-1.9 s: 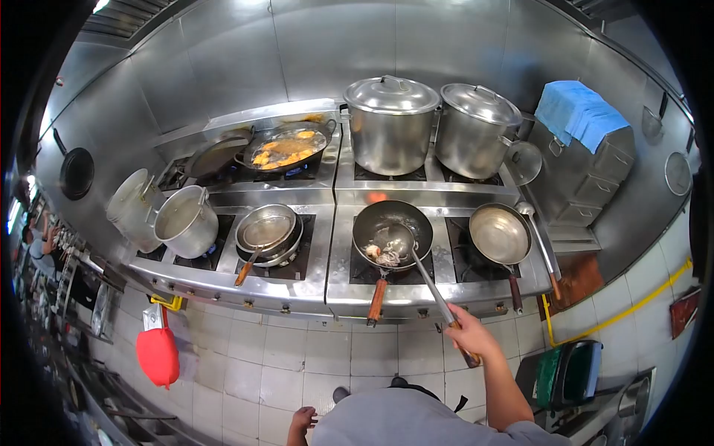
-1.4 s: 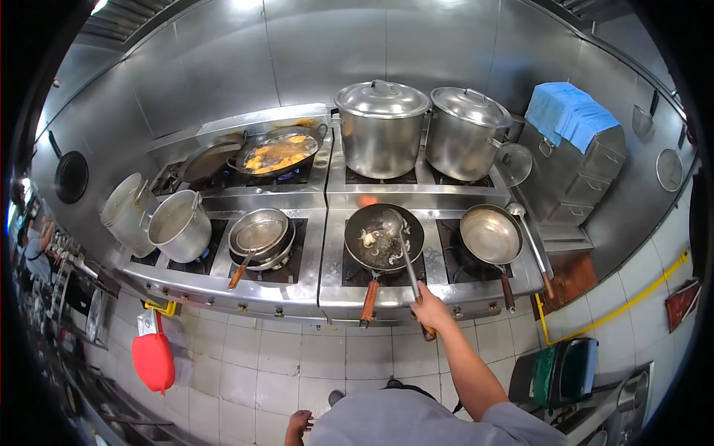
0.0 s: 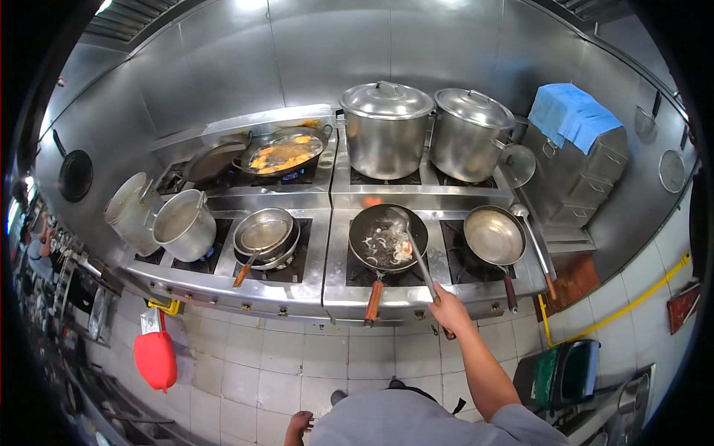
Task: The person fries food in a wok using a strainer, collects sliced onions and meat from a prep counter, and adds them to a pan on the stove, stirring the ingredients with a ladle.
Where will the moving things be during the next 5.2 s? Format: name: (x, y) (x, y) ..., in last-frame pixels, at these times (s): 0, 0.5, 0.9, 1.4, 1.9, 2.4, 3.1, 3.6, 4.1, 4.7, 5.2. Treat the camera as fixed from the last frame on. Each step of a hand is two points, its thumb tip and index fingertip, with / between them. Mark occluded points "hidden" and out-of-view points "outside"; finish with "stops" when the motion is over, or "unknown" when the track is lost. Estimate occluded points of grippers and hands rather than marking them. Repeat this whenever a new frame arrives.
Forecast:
long steel ladle with wooden handle: (423, 270) (417, 268) (414, 287) (424, 278) (421, 277) (406, 280) (434, 280) (422, 276) (414, 275) (425, 275) (408, 275)
right hand: (434, 304)/(437, 282) (418, 301)/(426, 281) (437, 322)/(430, 302) (439, 316)/(439, 293) (435, 311)/(435, 290) (437, 315)/(430, 294) (444, 317)/(446, 292) (431, 315)/(437, 291) (424, 311)/(426, 289) (439, 313)/(440, 291) (420, 311)/(424, 289)

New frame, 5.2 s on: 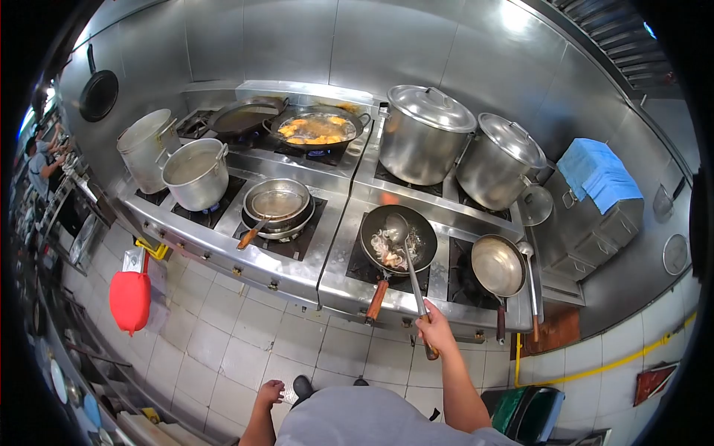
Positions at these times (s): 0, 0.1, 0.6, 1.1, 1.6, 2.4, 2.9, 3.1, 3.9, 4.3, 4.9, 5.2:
long steel ladle with wooden handle: (414, 281) (416, 281) (419, 291) (418, 293) (423, 295) (416, 276) (436, 286) (420, 279) (431, 288) (419, 277) (432, 278) (412, 281)
right hand: (417, 320)/(425, 299) (415, 315)/(425, 296) (433, 330)/(433, 309) (429, 330)/(431, 311) (428, 330)/(431, 309) (417, 310)/(425, 292) (440, 322)/(448, 300) (421, 314)/(431, 294) (430, 318)/(439, 299) (414, 307)/(424, 289) (431, 308)/(439, 288) (429, 318)/(429, 301)

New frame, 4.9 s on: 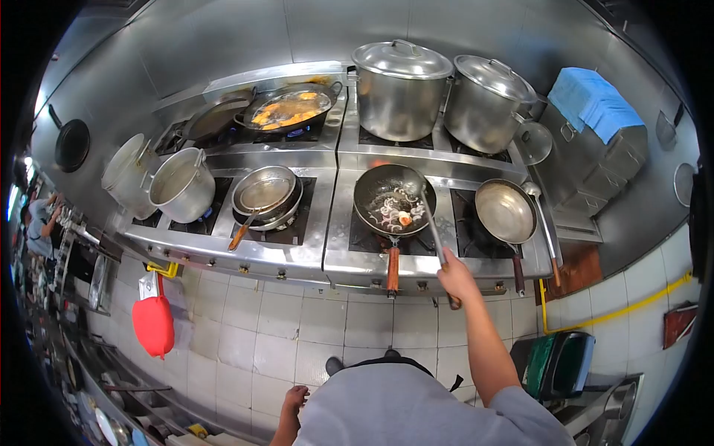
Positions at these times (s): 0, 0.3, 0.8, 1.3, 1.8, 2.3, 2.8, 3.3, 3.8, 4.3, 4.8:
long steel ladle with wooden handle: (435, 236) (412, 245) (440, 249) (427, 239) (426, 228) (429, 247) (428, 251) (418, 255) (431, 242) (426, 239) (419, 254)
left hand: (307, 385)/(306, 384) (301, 374)/(301, 374) (306, 388)/(306, 389) (304, 374)/(304, 372) (306, 380)/(305, 380) (307, 384)/(307, 384) (309, 365)/(310, 362) (388, 270)/(391, 266) (386, 278)/(386, 271) (389, 281)/(390, 275) (387, 284)/(390, 281)
right hand: (439, 269)/(445, 246) (437, 282)/(435, 262) (452, 286)/(454, 264) (425, 271)/(429, 252) (429, 262)/(436, 241) (450, 286)/(447, 264) (446, 291)/(446, 270) (437, 296)/(434, 275) (440, 278)/(446, 254) (433, 279)/(439, 255) (443, 294)/(439, 272)

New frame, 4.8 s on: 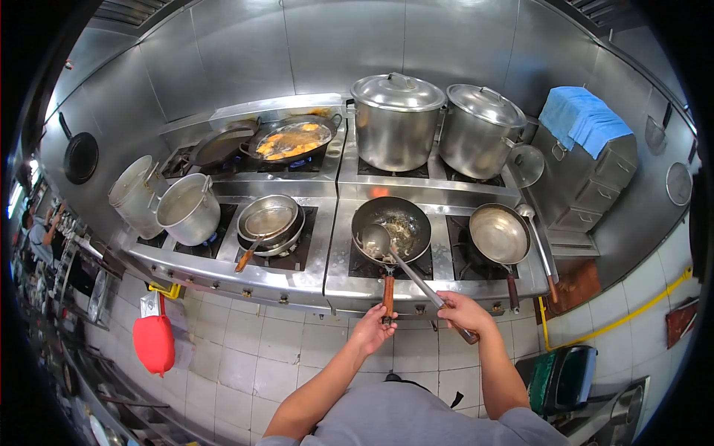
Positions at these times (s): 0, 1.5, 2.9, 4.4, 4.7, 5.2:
long steel ladle with wooden handle: (414, 277) (433, 279) (414, 262) (410, 268) (425, 264) (413, 274)
left hand: (384, 306)/(387, 303) (379, 305)/(383, 306) (375, 306)/(380, 307) (373, 305)/(379, 306) stops
right hand: (438, 313)/(434, 293) (445, 312)/(448, 290) (423, 293)/(427, 272) (418, 302)/(422, 284) (423, 298)/(434, 277) (433, 306)/(429, 286)

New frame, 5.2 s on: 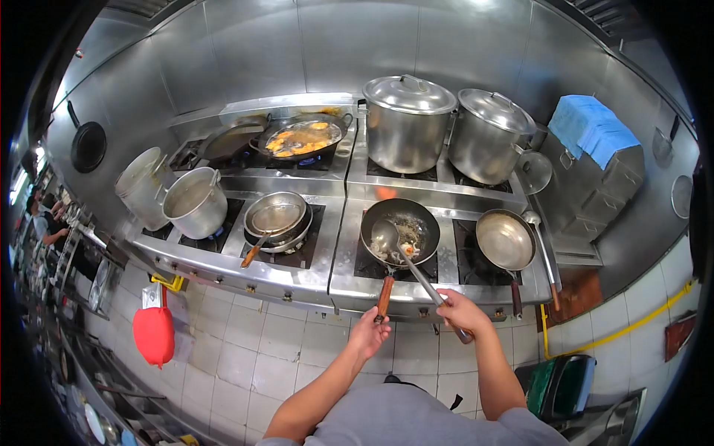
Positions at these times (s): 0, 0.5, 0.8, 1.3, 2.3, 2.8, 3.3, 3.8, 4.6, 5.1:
long steel ladle with wooden handle: (419, 277) (420, 275) (433, 278) (432, 281) (440, 271) (453, 281) (447, 281) (449, 252) (196, 349) (217, 366)
left hand: (374, 306)/(381, 309) (375, 306)/(380, 308) (374, 305)/(379, 307) (374, 306)/(380, 308) (380, 306)/(385, 308) (378, 306)/(386, 311) (375, 306)/(386, 311) (358, 333)/(366, 334) outside (201, 440)/(204, 438)
right hand: (438, 309)/(435, 289) (439, 309)/(439, 290) (449, 317)/(449, 293) (446, 318)/(446, 300) (447, 298)/(450, 275) (460, 316)/(465, 292) (464, 320)/(463, 297) (457, 308)/(464, 284) (246, 401)/(252, 399) (226, 373)/(232, 373)

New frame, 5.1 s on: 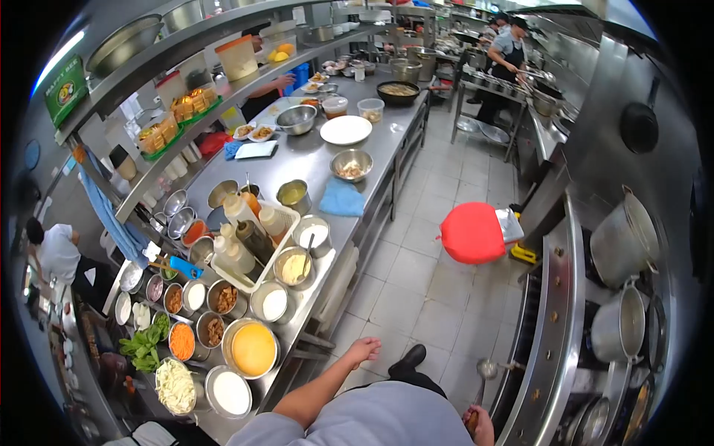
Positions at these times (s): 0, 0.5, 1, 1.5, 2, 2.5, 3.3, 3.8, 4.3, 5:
long steel ladle with wooden handle: (482, 392) (509, 340) (499, 390) (459, 430) outside outside hidden hidden hidden hidden
small steel mixing bowl: (351, 165) (351, 165) (352, 164) (368, 160) (483, 365) outside hidden hidden outside (453, 408)
left hand: (379, 339)/(381, 338) (355, 204)/(353, 203) (345, 173)/(345, 177) (359, 168)/(356, 171) (463, 357)/(460, 353) outside unknown
right hand: (473, 403)/(472, 410) (509, 366)/(510, 368) (482, 418)/(484, 418) outside outside outside unknown

